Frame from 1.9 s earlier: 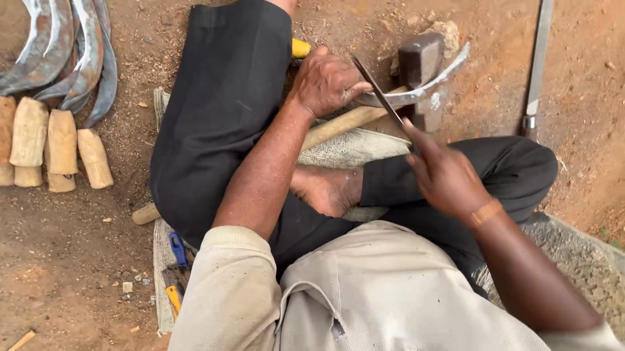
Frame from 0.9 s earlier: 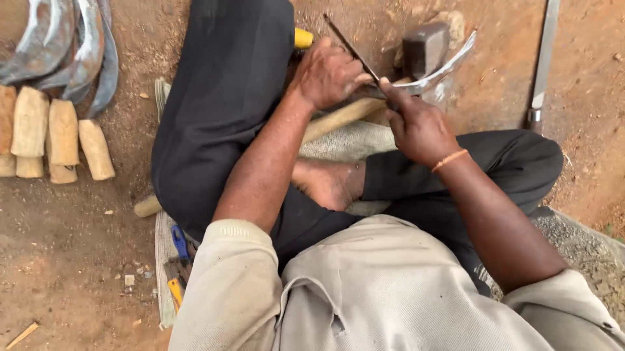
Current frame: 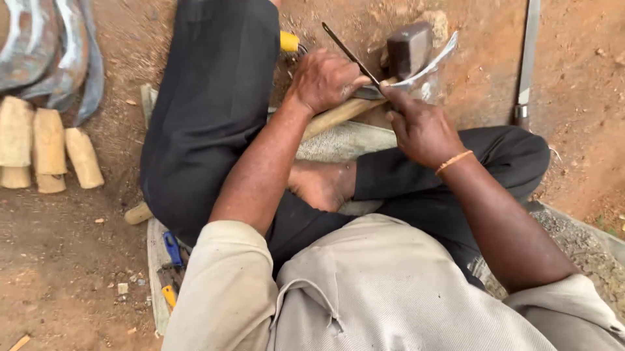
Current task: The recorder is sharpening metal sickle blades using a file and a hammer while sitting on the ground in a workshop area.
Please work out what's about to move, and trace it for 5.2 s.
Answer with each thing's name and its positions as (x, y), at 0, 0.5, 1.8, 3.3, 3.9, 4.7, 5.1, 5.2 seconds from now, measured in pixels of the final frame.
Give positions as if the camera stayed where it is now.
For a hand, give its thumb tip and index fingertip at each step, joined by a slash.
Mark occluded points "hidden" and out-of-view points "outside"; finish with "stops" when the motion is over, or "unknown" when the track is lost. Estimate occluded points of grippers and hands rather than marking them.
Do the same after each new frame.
sickle with yellow handle: (373, 93) (367, 86) (381, 91) (365, 92) (368, 93) (377, 98) (362, 51) outside
dark metal file with handle: (358, 63) (364, 70) (390, 100) (395, 41) (402, 92) (521, 68) (543, 95) (562, 56)
left hand: (369, 80)/(345, 79) (364, 77)/(343, 75) (365, 78)/(346, 75) (361, 68)/(345, 73) (367, 71)/(349, 68) (328, 59)/(331, 41) (346, 53)/(349, 42) (371, 34)/(362, 15)
right hand: (398, 120)/(392, 89) (397, 125)/(392, 90) (407, 147)/(403, 113) (411, 107)/(421, 63) (433, 150)/(432, 112) (499, 141)/(522, 103) (513, 121)/(537, 96) (508, 104)/(532, 80)

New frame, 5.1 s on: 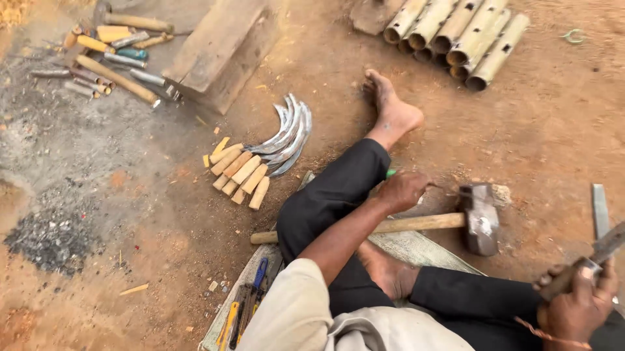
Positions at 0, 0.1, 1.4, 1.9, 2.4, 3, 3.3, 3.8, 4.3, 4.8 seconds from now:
sickle with yellow handle: (436, 186) (489, 148) (478, 165) (425, 219) (410, 216) (423, 222) (428, 222) (429, 220) stops
dark metal file with handle: (601, 252) (613, 225) (553, 208) (555, 228) (520, 225) (460, 221) (451, 220) (436, 206) (460, 230) (440, 210)
left hand: (425, 184)/(428, 180) (438, 167)/(435, 159) (494, 134)/(517, 134) (417, 205)/(406, 199) (416, 183)/(405, 175) (434, 215)/(417, 209) (438, 212)/(419, 210) (438, 213)/(422, 211) stops
right hand: (574, 268)/(597, 253) (568, 254)/(592, 242) (526, 246)/(542, 233) (521, 259)/(554, 245) (506, 269)/(529, 241) (489, 276)/(488, 246) (477, 254)/(475, 234) (463, 239)/(459, 222) (481, 264)/(479, 243) (463, 246)/(460, 231)

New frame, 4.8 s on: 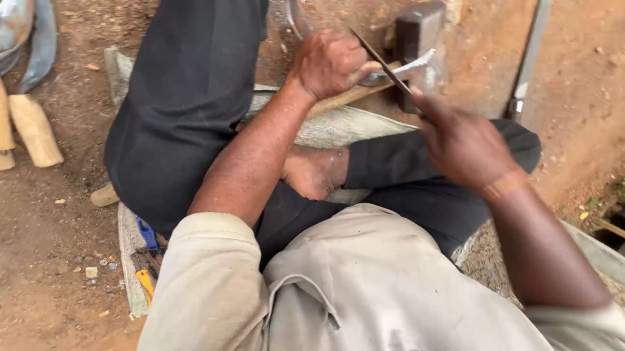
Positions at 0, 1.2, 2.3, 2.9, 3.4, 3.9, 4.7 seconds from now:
dark metal file with handle: (388, 71) (376, 66) (372, 68) (398, 100) (384, 80) (366, 60) (381, 77)
left hand: (381, 75)/(352, 72) (378, 72)/(357, 69) (375, 75)/(355, 71) (370, 73)/(352, 71) (370, 75)/(351, 74) (368, 71)/(350, 67) (367, 69)/(339, 71)
right hand: (422, 127)/(415, 99) (411, 120)/(406, 94) (409, 125)/(400, 91) (432, 161)/(426, 121) (413, 136)/(407, 101) (397, 117)/(394, 85) (409, 130)/(407, 95)

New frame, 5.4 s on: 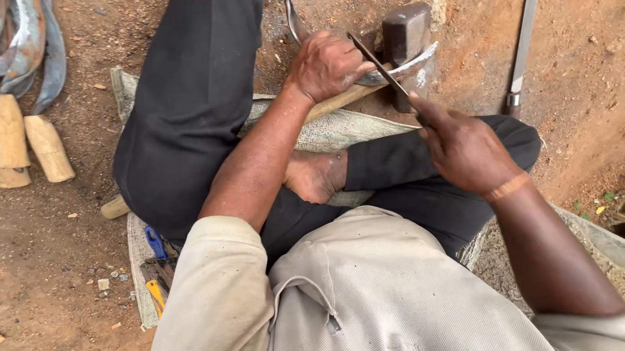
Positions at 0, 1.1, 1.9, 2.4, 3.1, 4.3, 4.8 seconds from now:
dark metal file with handle: (385, 73) (369, 46) (368, 45) (397, 87) (375, 59) (401, 95) (396, 83)
right hand: (424, 130)/(415, 92) (408, 110)/(402, 79) (403, 106)/(396, 73) (428, 143)/(422, 107) (413, 116)/(406, 82) (430, 154)/(427, 114) (422, 138)/(419, 102)

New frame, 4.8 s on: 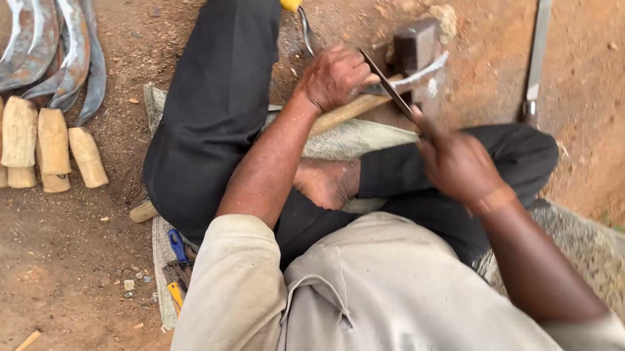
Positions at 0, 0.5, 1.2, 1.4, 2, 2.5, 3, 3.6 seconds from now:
sickle with yellow handle: (369, 89) (356, 78) (377, 93) (374, 101) (372, 99) (375, 95) (377, 93) (382, 88)
dark metal file with handle: (393, 94) outside (622, 285) (478, 92) (434, 96) (386, 77) (380, 70) (408, 83)
left hand: (376, 80)/(354, 80) outside (389, 79)/(361, 81) (384, 91)/(356, 87) (380, 79)/(359, 80) (389, 81)/(369, 81) (387, 78)/(364, 78) (388, 77)/(364, 84)
right hand: (419, 144)/(415, 110) (603, 202)/(597, 156) (604, 314)/(579, 282) (496, 206)/(503, 146) (478, 164)/(480, 118) (426, 117)/(419, 93) (421, 113)/(414, 87) (440, 130)/(430, 102)

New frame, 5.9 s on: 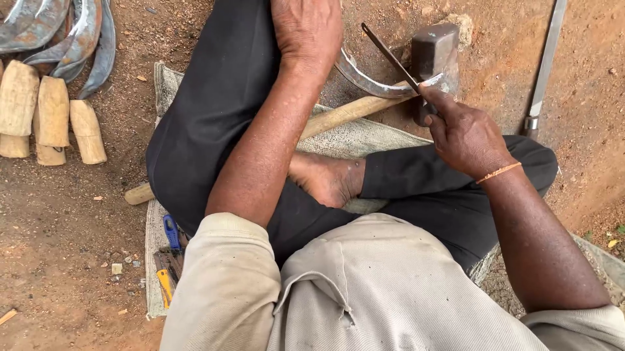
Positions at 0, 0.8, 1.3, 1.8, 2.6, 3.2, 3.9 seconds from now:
sickle with yellow handle: (355, 77) (357, 74) (363, 80) (371, 86) (393, 93) (387, 85) (395, 85)
dark metal file with handle: (398, 66) (402, 63) (402, 61) (408, 72) (416, 93) (401, 74) (427, 100)
right hand: (429, 119)/(426, 87) (431, 119)/(429, 87) (431, 119)/(429, 86) (433, 123)/(431, 88) (446, 150)/(443, 115) (438, 128)/(430, 102) (460, 161)/(454, 129)

